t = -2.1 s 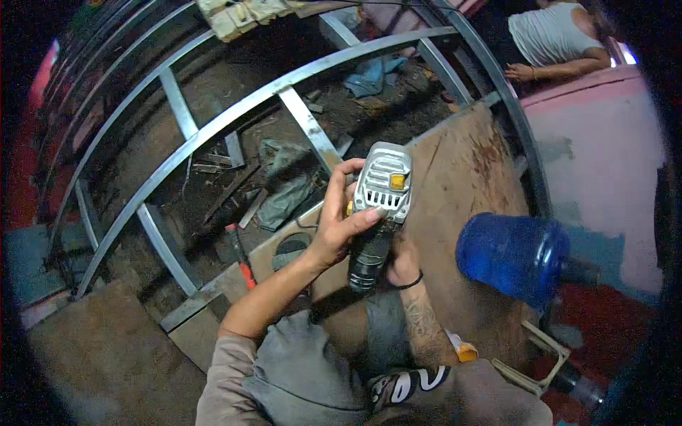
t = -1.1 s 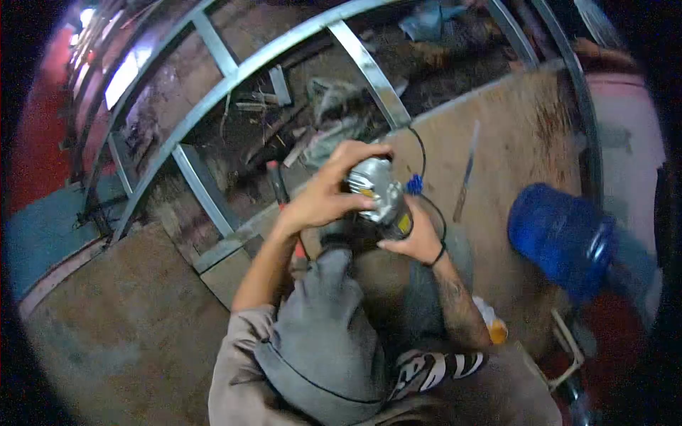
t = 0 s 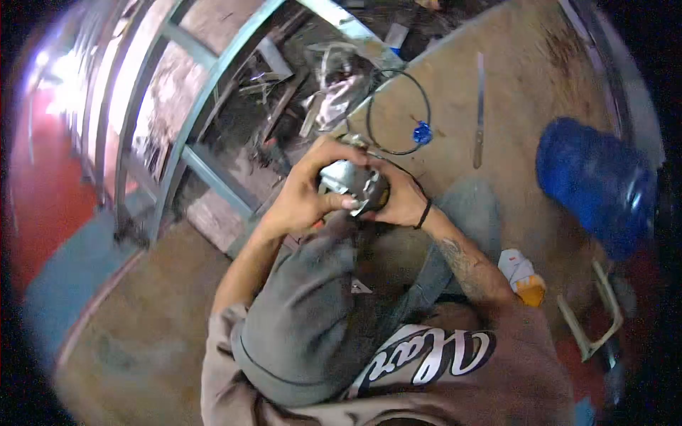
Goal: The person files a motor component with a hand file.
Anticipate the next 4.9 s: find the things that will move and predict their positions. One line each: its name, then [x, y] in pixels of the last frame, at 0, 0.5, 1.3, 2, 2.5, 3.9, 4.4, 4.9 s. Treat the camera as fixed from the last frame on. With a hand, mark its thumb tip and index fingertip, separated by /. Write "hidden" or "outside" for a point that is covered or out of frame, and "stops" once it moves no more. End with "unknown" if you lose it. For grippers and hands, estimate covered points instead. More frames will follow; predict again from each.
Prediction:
angle grinder with silver head: [354, 185] [353, 189] [346, 180] [374, 181] [385, 180] [384, 174] [378, 175] [382, 172]
long hand file with wooden handle: [481, 111] [481, 111] [485, 122] [374, 153] [389, 157] [404, 157] [388, 157] [383, 147]
left hand: [361, 214]/[358, 162] [363, 219]/[357, 185] [359, 215]/[364, 185] [364, 218]/[390, 193] [369, 212]/[396, 193] [370, 210]/[396, 189] stops
right hand: [363, 213]/[365, 164] [383, 201]/[364, 166] [480, 124]/[489, 119] [412, 215]/[412, 190] [431, 229]/[425, 192] [447, 237]/[439, 194] [431, 226]/[428, 188] [421, 201]/[421, 188]

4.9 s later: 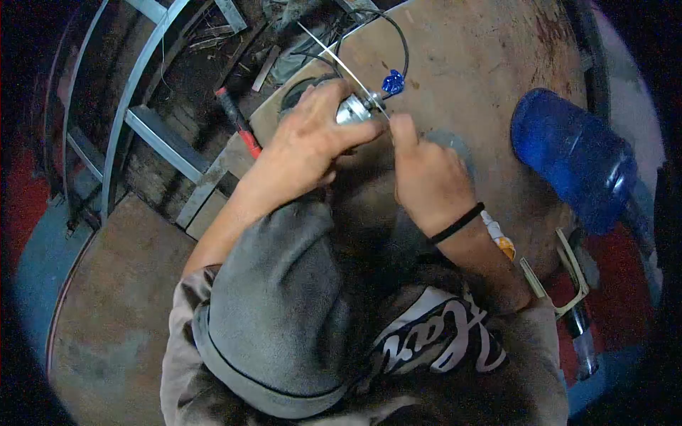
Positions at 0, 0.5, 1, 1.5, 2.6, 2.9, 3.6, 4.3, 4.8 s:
long hand file with wooden handle: [356, 82] [354, 72] [374, 82] [381, 97] [389, 117] [373, 101] [367, 75] [389, 97] [402, 123]
left hand: [334, 151]/[372, 127] [332, 144]/[370, 120] [338, 144]/[374, 123] [341, 146]/[375, 124] [337, 149]/[375, 124] [342, 153]/[376, 126] [349, 146]/[385, 117] [341, 142]/[378, 120] [337, 148]/[380, 118]
right hand: [401, 147]/[400, 132] [400, 137]/[403, 127] [415, 158]/[414, 142] [423, 169]/[426, 162] [435, 191]/[435, 169] [429, 175]/[422, 152] [409, 133]/[414, 129] [442, 181]/[440, 146] [453, 209]/[458, 200]

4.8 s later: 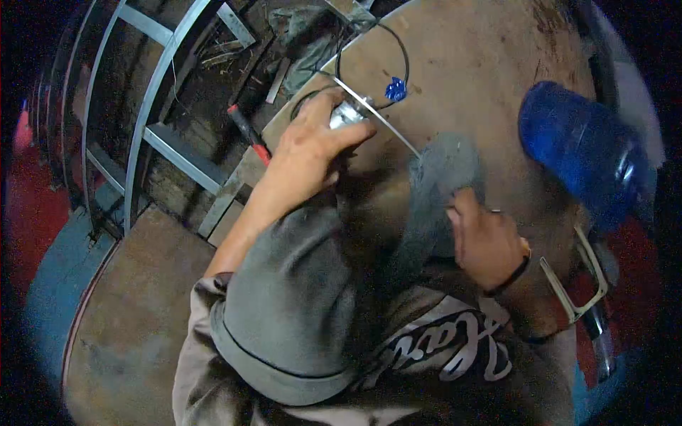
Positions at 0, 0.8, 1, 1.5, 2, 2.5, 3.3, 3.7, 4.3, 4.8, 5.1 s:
angle grinder with silver head: [347, 116] [357, 117] [356, 116] [345, 115] [356, 119] [343, 109] [340, 114] [335, 110] [338, 107] [338, 102] [334, 100]
long hand file with wooden handle: [394, 131] [358, 90] [355, 88] [402, 148] [387, 127] [350, 92] [373, 115] [402, 148] [378, 119] [388, 127] [420, 132]
left hand: [333, 159]/[369, 129] [339, 155]/[378, 128] [337, 156]/[377, 126] [335, 161]/[368, 133] [338, 158]/[377, 130] [328, 152]/[363, 119] [328, 155]/[366, 126] [321, 152]/[356, 123] [318, 151]/[358, 119] [325, 141]/[362, 108] [328, 145]/[356, 112]
right hand: [449, 212]/[454, 202] [406, 142]/[411, 138] [409, 143]/[413, 138] [439, 203]/[443, 199] [427, 196]/[437, 182] [399, 149]/[408, 143] [422, 190]/[427, 159] [457, 224]/[459, 197] [435, 186]/[436, 167] [438, 199]/[437, 172] [437, 186]/[449, 168]

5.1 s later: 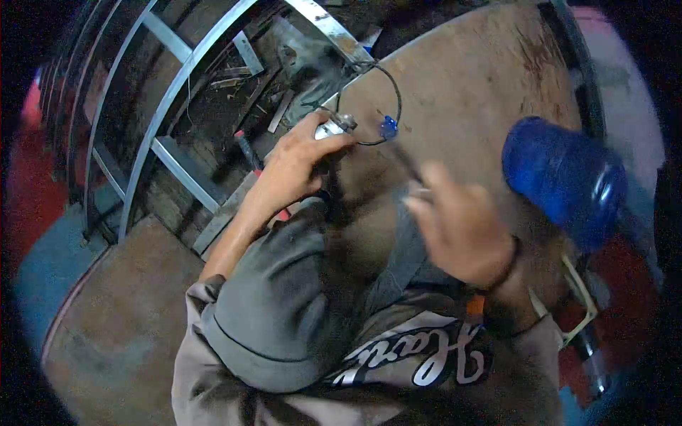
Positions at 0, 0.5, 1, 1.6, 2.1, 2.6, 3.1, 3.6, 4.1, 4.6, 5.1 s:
angle grinder with silver head: [331, 129] [340, 144] [338, 140] [336, 138] [323, 129] [326, 124] [331, 148] [342, 151] [353, 162] [364, 161] [363, 169]
long hand file with wooden handle: [399, 154] [343, 78] [345, 75] [367, 134] [382, 156] [346, 113] [349, 113] [351, 106] [369, 150] stops
left hand: [324, 168]/[350, 140] [324, 185]/[358, 155] [322, 180]/[357, 152] [323, 175]/[353, 152] [309, 172]/[339, 140] [309, 160]/[340, 136] [334, 161]/[343, 137] [344, 165]/[354, 139] [331, 196]/[365, 176] [338, 199]/[373, 176] [341, 203]/[376, 184]
right hand: [412, 199]/[423, 184] [357, 143]/[351, 122] [357, 143]/[347, 120] [401, 207]/[399, 164] [418, 224]/[415, 191] [384, 180]/[384, 156] [380, 172]/[388, 163] [381, 163]/[385, 154] [401, 221]/[409, 215] [404, 220]/[413, 207] [403, 214]/[408, 204]

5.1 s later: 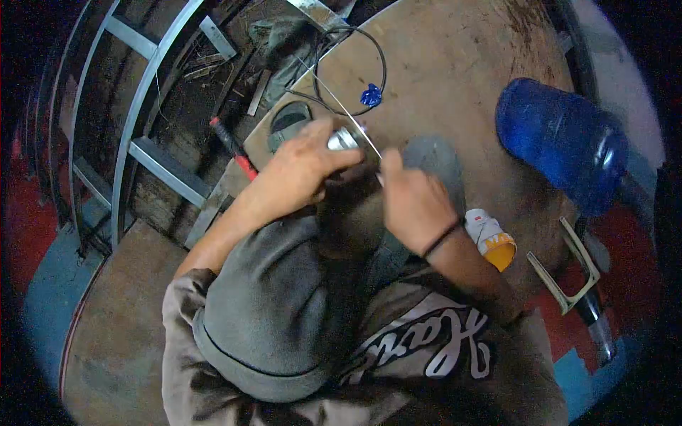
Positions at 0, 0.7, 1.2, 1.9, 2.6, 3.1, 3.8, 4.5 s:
long hand file with wooden handle: [353, 120] [348, 115] [395, 175] [389, 95] [341, 73] [346, 71] [339, 77] [359, 74]
right hand: [391, 185]/[397, 174] [398, 182]/[398, 168] [426, 225]/[428, 214] [415, 157]/[417, 143] [361, 146]/[355, 128] [359, 150]/[350, 126] [354, 128]/[359, 131] [366, 142]/[360, 118]

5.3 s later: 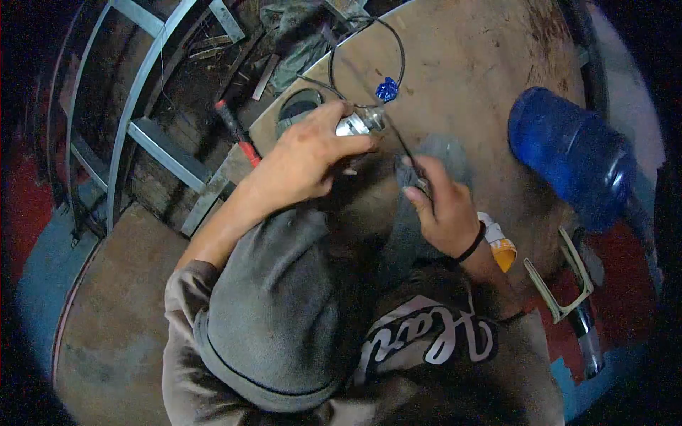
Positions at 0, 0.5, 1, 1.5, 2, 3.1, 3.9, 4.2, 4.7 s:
long hand file with wooden handle: [389, 120] [301, 78] [321, 51] [397, 44] [309, 44] [405, 86] [355, 106] [387, 140] [359, 119]
left hand: [331, 167]/[368, 142] [334, 168]/[376, 149] [343, 174]/[377, 151] [337, 171]/[376, 153] [349, 158]/[379, 134] [338, 166]/[373, 144] [340, 165]/[367, 142] [332, 164]/[368, 141] [338, 164]/[367, 139]
right hand: [407, 187]/[411, 152] [373, 140]/[365, 116] [375, 141]/[371, 118] [375, 140]/[369, 117] [357, 97]/[364, 92] [423, 176]/[426, 139] [406, 179]/[408, 158] [437, 213]/[437, 190] [415, 192]/[419, 165]

